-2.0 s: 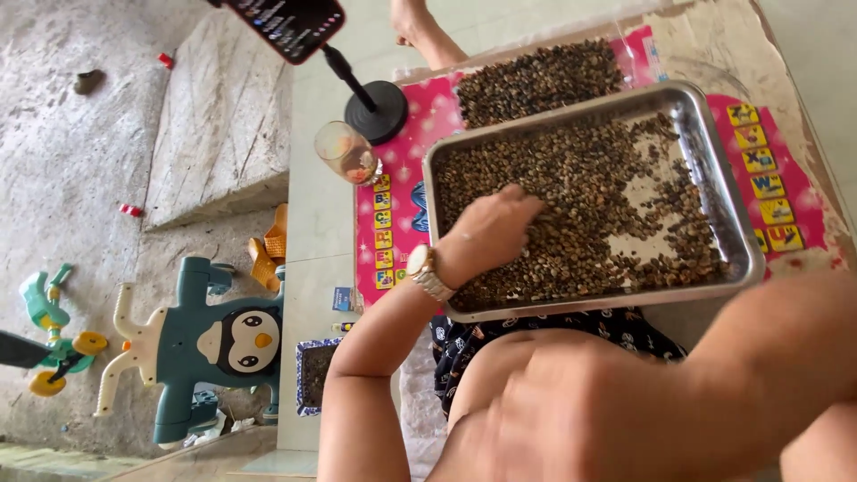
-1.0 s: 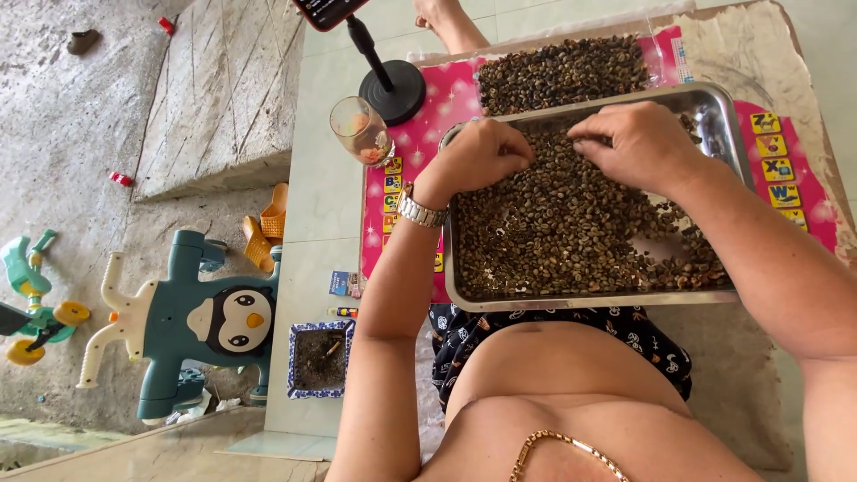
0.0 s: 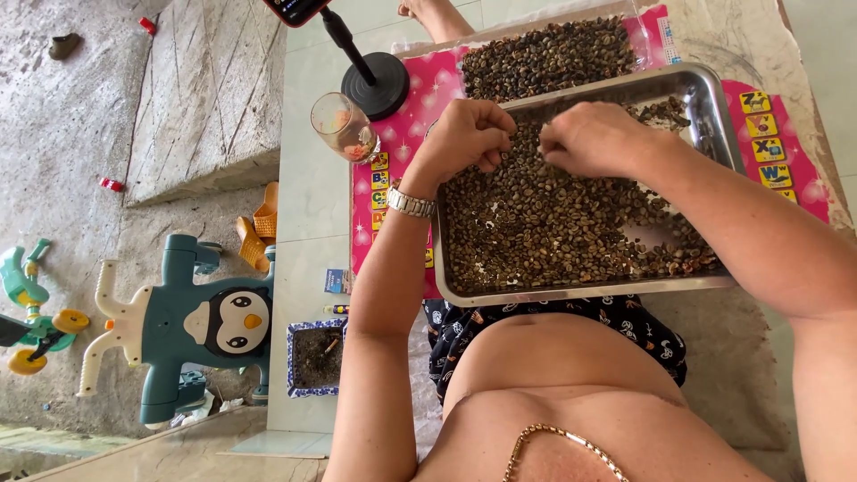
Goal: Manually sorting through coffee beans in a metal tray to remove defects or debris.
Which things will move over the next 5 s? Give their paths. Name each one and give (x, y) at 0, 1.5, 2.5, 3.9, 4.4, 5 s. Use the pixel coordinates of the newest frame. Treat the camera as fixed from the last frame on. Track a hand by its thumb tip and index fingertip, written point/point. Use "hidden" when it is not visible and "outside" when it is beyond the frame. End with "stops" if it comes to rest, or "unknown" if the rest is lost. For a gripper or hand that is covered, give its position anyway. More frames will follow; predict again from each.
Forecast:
left hand: (504, 140)/(512, 133) (512, 161)/(526, 155) (512, 154)/(518, 151) (509, 41)/(512, 34) (495, 188)/(489, 169) (511, 206)/(516, 197)
right hand: (558, 156)/(562, 160) (573, 161)/(561, 162) (566, 139)/(568, 144) (556, 46)/(552, 23) (595, 161)/(584, 119) (584, 203)/(573, 181)

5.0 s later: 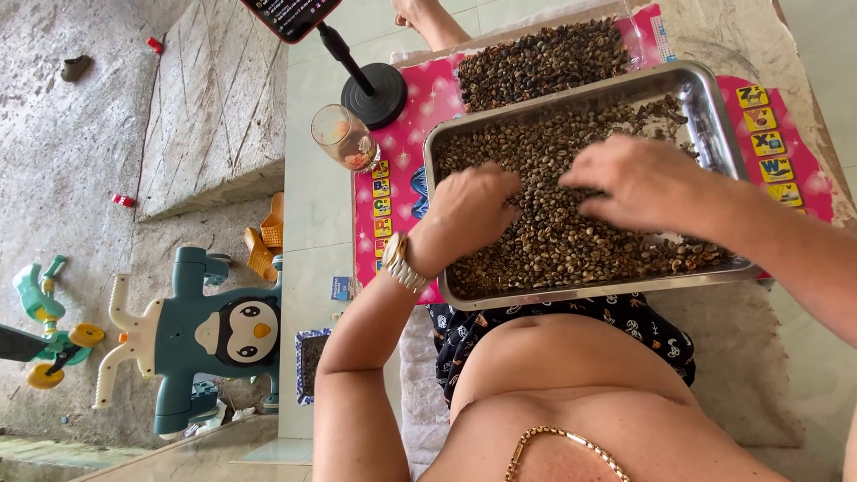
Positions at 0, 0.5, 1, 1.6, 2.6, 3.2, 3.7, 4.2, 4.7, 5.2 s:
left hand: (507, 207)/(512, 198) (528, 186)/(542, 185) (530, 182)/(531, 178) (531, 151)/(531, 145) (529, 173)/(525, 173) (537, 184)/(531, 182) (538, 154)/(526, 161) (538, 139)/(511, 155) (536, 176)/(538, 175) (538, 154)/(528, 164)
right hand: (582, 200)/(569, 178) (589, 171)/(584, 167) (561, 166)/(558, 161) (557, 138)/(546, 138) (561, 145)/(562, 153) (564, 187)/(559, 183) (557, 190)/(559, 187) (578, 122)/(566, 133) (560, 178)/(560, 173) (554, 168)/(561, 173)

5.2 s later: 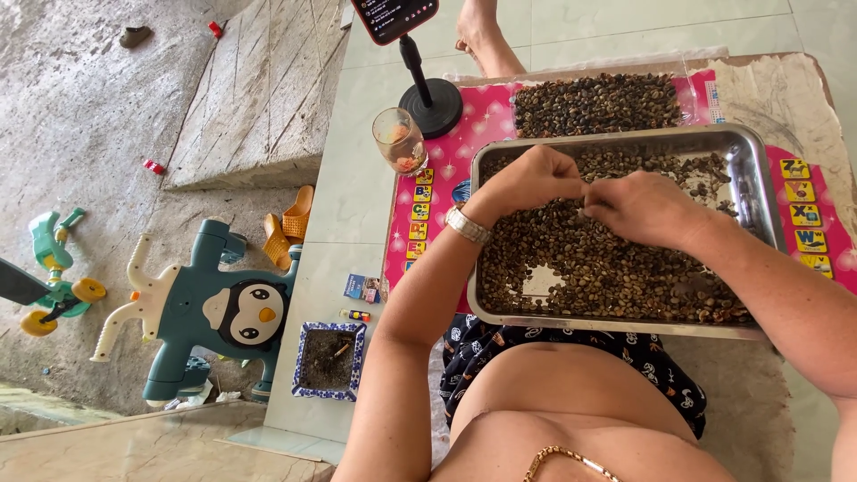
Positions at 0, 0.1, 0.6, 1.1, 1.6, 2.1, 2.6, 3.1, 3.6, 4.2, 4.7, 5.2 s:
left hand: (584, 189)/(572, 196) (576, 205)/(575, 206) (566, 196)/(571, 196) (567, 219)/(571, 222) (583, 208)/(586, 213) (592, 192)/(588, 198) (568, 225)/(572, 226) (569, 215)/(571, 224) (565, 220)/(556, 227) (556, 215)/(549, 219) (563, 189)/(559, 189) (558, 198)/(556, 197)
right hand: (592, 206)/(597, 213) (590, 191)/(600, 191) (594, 224)/(602, 225) (591, 196)/(611, 204) (595, 185)/(618, 194) (584, 233)/(591, 233) (607, 196)/(612, 205) (613, 172)/(604, 182) (587, 238)/(586, 232) (592, 215)/(597, 215) (627, 170)/(634, 180) (589, 250)/(580, 234)

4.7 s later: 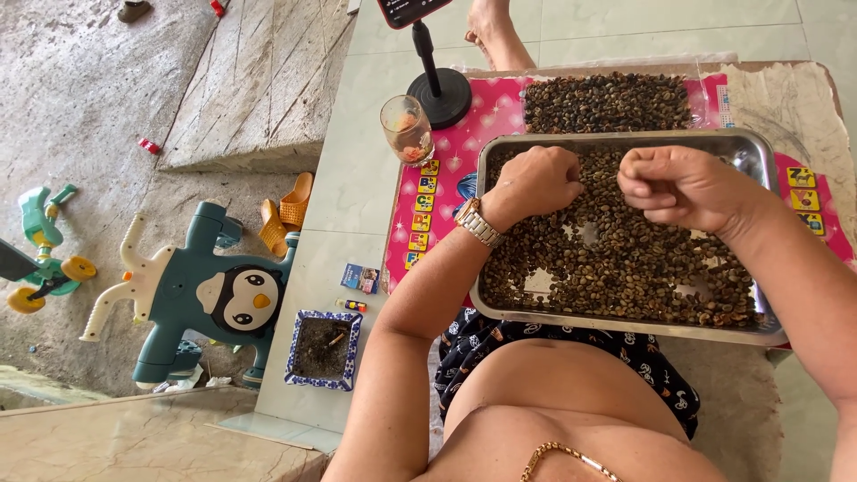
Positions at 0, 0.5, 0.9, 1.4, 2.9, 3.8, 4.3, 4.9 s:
left hand: (570, 186)/(566, 186) (565, 195)/(562, 194) (562, 220)/(550, 220) (562, 224)/(552, 217) (574, 171)/(579, 178) (560, 202)/(562, 203) (561, 222)/(563, 228) (563, 213)/(560, 214)
right hand: (637, 169)/(644, 180) (593, 248)/(584, 232) (594, 238)/(598, 235) (599, 216)/(603, 214) (587, 224)/(590, 211) (590, 209)/(605, 207) (618, 175)/(607, 180) (587, 224)/(587, 213)

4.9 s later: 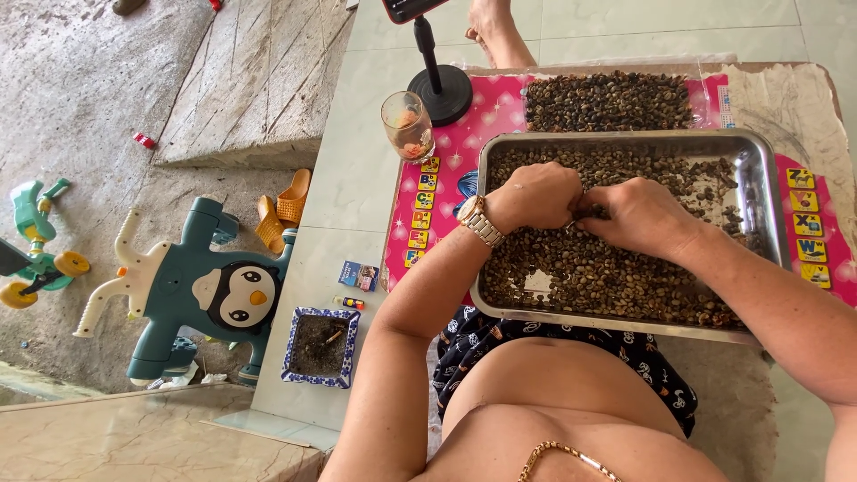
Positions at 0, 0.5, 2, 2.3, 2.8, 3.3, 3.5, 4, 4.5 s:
left hand: (563, 213)/(561, 213) (564, 212)/(559, 213) (575, 186)/(553, 193) (588, 180)/(564, 192) (596, 199)/(580, 202) (582, 216)/(601, 173) (579, 190)/(599, 185) (566, 218)/(571, 215) (589, 200)/(583, 206)
right hand: (587, 224)/(588, 213) (588, 220)/(590, 215) (586, 230)/(592, 225) (590, 224)/(594, 221) (639, 162)/(636, 167) (602, 203)/(602, 196) (599, 216)/(604, 212) (598, 202)/(626, 218) (606, 184)/(614, 211)

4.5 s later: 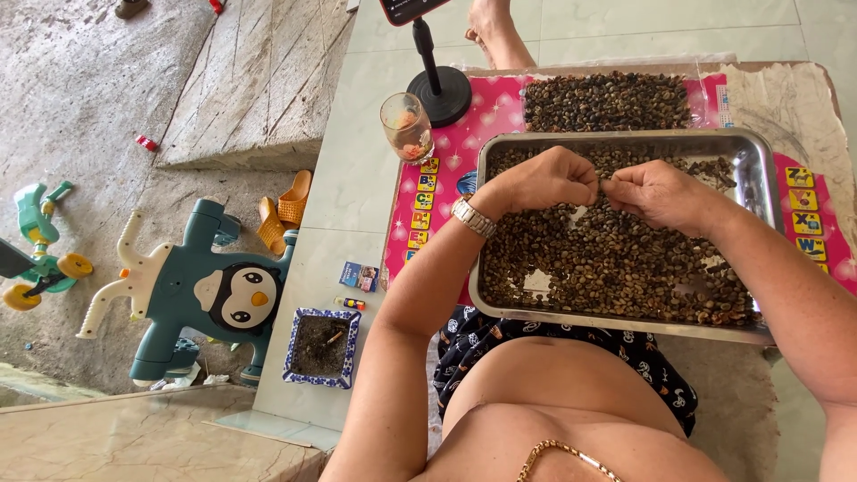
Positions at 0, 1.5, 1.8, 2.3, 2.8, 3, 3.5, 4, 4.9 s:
left hand: (589, 200)/(583, 206) (577, 154)/(578, 149) (552, 179)/(566, 173) (554, 187)/(560, 182) (556, 200)/(561, 185) (560, 201)/(560, 188) (561, 194)/(558, 190) (555, 181)/(570, 180) (569, 205)/(571, 190)
right hand: (606, 184)/(614, 211) (611, 235)/(603, 212) (663, 158)/(654, 152) (642, 158)/(647, 166) (631, 185)/(635, 182) (627, 182)/(638, 189) (605, 211)/(607, 204) (596, 215)/(593, 210) (605, 212)/(598, 207)

